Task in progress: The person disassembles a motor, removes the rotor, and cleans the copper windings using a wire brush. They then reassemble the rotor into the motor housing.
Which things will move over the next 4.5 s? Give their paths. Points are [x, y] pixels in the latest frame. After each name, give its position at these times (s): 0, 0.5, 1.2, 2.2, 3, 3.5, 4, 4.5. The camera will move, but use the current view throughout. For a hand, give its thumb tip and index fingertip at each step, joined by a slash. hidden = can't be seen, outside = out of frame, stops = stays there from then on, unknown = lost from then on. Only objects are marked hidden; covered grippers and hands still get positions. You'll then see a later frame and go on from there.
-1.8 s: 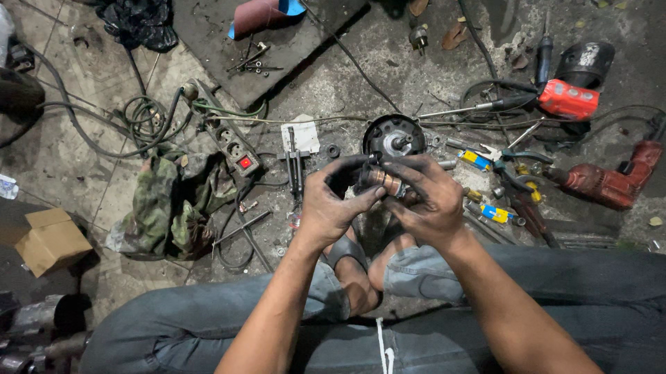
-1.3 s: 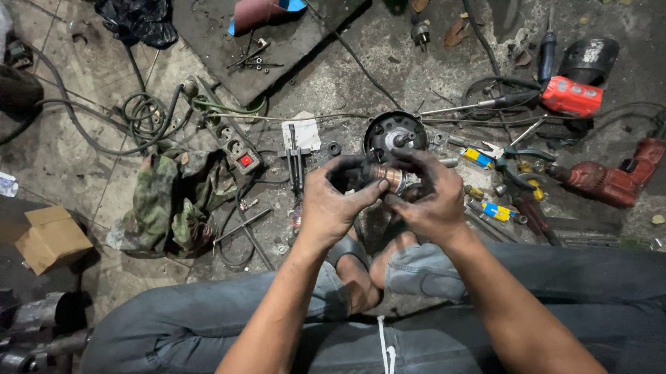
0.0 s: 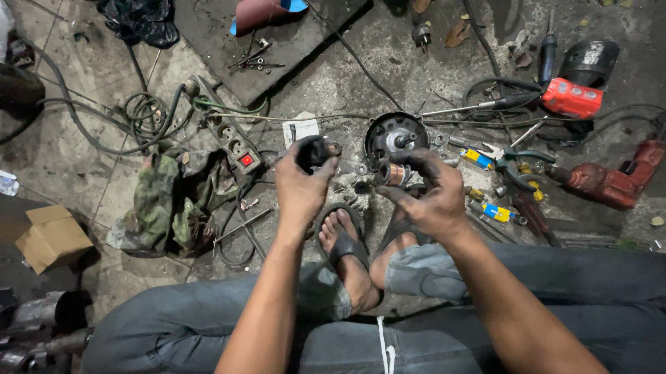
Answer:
copper slip ring: [394, 173] [391, 171] [396, 181] [384, 178] [397, 177] [380, 180] [376, 184] hidden
small black plastic motor part: [314, 153] [352, 164] [364, 189] [357, 180] [374, 194] [361, 195] [353, 189] [352, 174]
left hand: [336, 159]/[323, 142] [356, 168]/[355, 151] [383, 196]/[387, 173] [376, 176]/[376, 168] [378, 187]/[385, 178] [364, 185]/[377, 170] [372, 172]/[364, 193] [341, 152]/[349, 173]
right hand: [383, 192]/[397, 157] [389, 189]/[400, 155] [412, 186]/[416, 174] [390, 188]/[390, 167] [414, 179]/[408, 166] [405, 185]/[402, 173] [393, 197]/[387, 187] [421, 173]/[421, 153]

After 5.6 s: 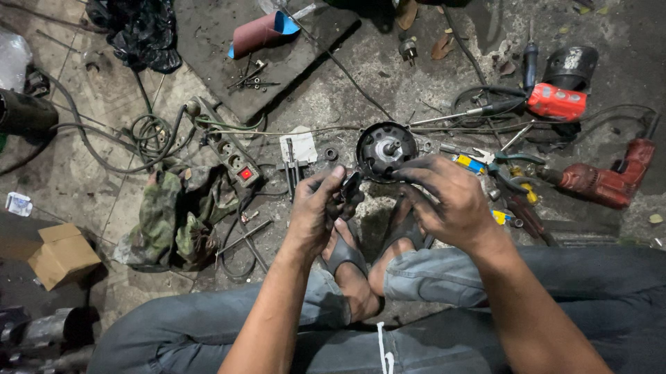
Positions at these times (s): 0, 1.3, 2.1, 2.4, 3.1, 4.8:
copper slip ring: hidden [360, 187] [347, 181] [294, 160] [372, 153] [243, 236]
small black plastic motor part: [349, 189] [342, 183] [335, 176] [281, 165] [350, 152] [228, 237]
left hand: [338, 171]/[348, 181] [365, 201]/[361, 168] [351, 192]/[343, 164] [308, 166]/[292, 150] [381, 173]/[364, 137] [255, 259]/[227, 214]
right hand: [404, 189]/[403, 171] [381, 221]/[367, 189] [379, 225]/[366, 195] [434, 195]/[431, 177] [586, 188]/[569, 151] [460, 150]/[432, 81]

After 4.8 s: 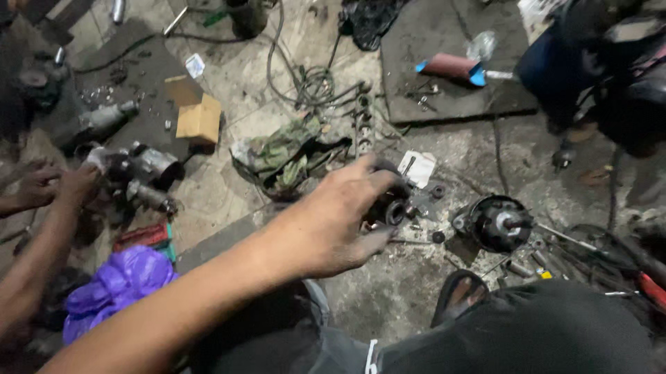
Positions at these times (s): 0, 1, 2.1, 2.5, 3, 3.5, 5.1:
copper slip ring: [394, 212] hidden hidden hidden hidden outside hidden
small black plastic motor part: [383, 205] [375, 131] outside outside outside outside hidden
left hand: [388, 233]/[397, 189] [345, 229]/[307, 199] outside/[6, 105] outside outside outside outside
right hand: [589, 273]/[605, 204] [360, 181]/[337, 143] outside outside outside outside outside

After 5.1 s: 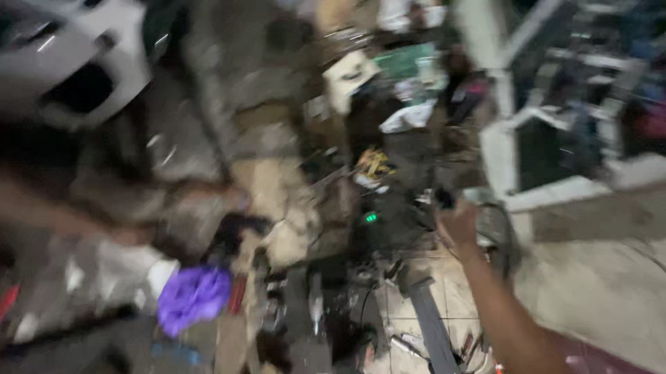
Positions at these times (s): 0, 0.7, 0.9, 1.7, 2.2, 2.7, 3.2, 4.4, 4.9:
left hand: [305, 354]/[304, 344] outside outside outside outside outside outside outside outside
right hand: [431, 199]/[439, 193] outside outside outside outside outside outside outside outside

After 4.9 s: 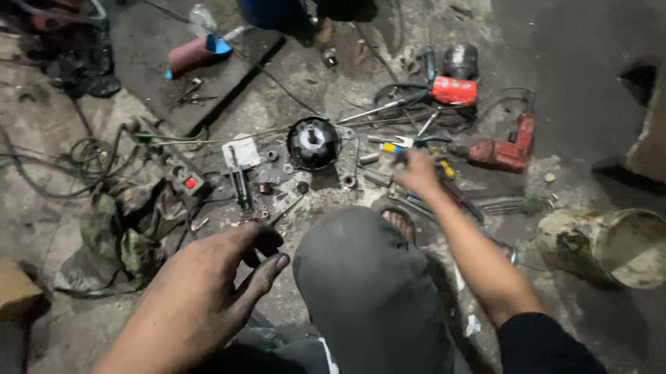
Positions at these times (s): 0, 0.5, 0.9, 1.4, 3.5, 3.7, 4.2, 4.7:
red drill with wire brush: [503, 151] [506, 146] [514, 116] [303, 214] hidden [205, 272] [212, 271] [245, 275]
left hand: [277, 269]/[267, 250] [231, 282]/[229, 266] [234, 286]/[234, 260] [284, 289]/[229, 203] [177, 226]/[172, 224] [174, 231]/[168, 228] [163, 252]/[156, 246] [151, 277]/[140, 264]
right hand: [387, 167]/[389, 154] [474, 170]/[481, 138] [491, 139]/[511, 106] [323, 251]/[286, 152] [509, 266]/[507, 255] [471, 244]/[473, 237] [441, 158]/[450, 155] [431, 181]/[444, 166]

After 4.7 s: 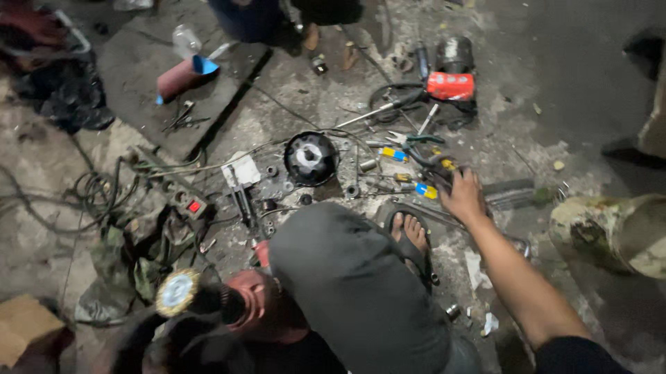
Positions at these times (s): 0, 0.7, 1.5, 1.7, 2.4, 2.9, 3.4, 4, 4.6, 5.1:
red drill with wire brush: [250, 301] [243, 301] outside outside outside [206, 359] [237, 334] [233, 329] [226, 347] [217, 348]
claw hammer: [437, 175] hidden hidden [450, 167] [460, 162] outside [11, 93] outside hidden outside
stubby yellow and black screwdriver: hidden [420, 144] outside outside outside [33, 289] [55, 255] [35, 274] [43, 307] [27, 325]
left hand: [156, 315]/[145, 302] [237, 369]/[221, 337] outside outside/[12, 329] outside/[34, 310] [41, 331]/[91, 254] [75, 274]/[121, 238] [55, 299]/[115, 247] [59, 338]/[110, 276] [48, 350]/[102, 283]
right hand: [434, 183]/[447, 166] [404, 153]/[411, 131] [406, 144]/[411, 129] [425, 176]/[446, 159] [434, 165]/[448, 158] [423, 33]/[407, 21] outside unknown

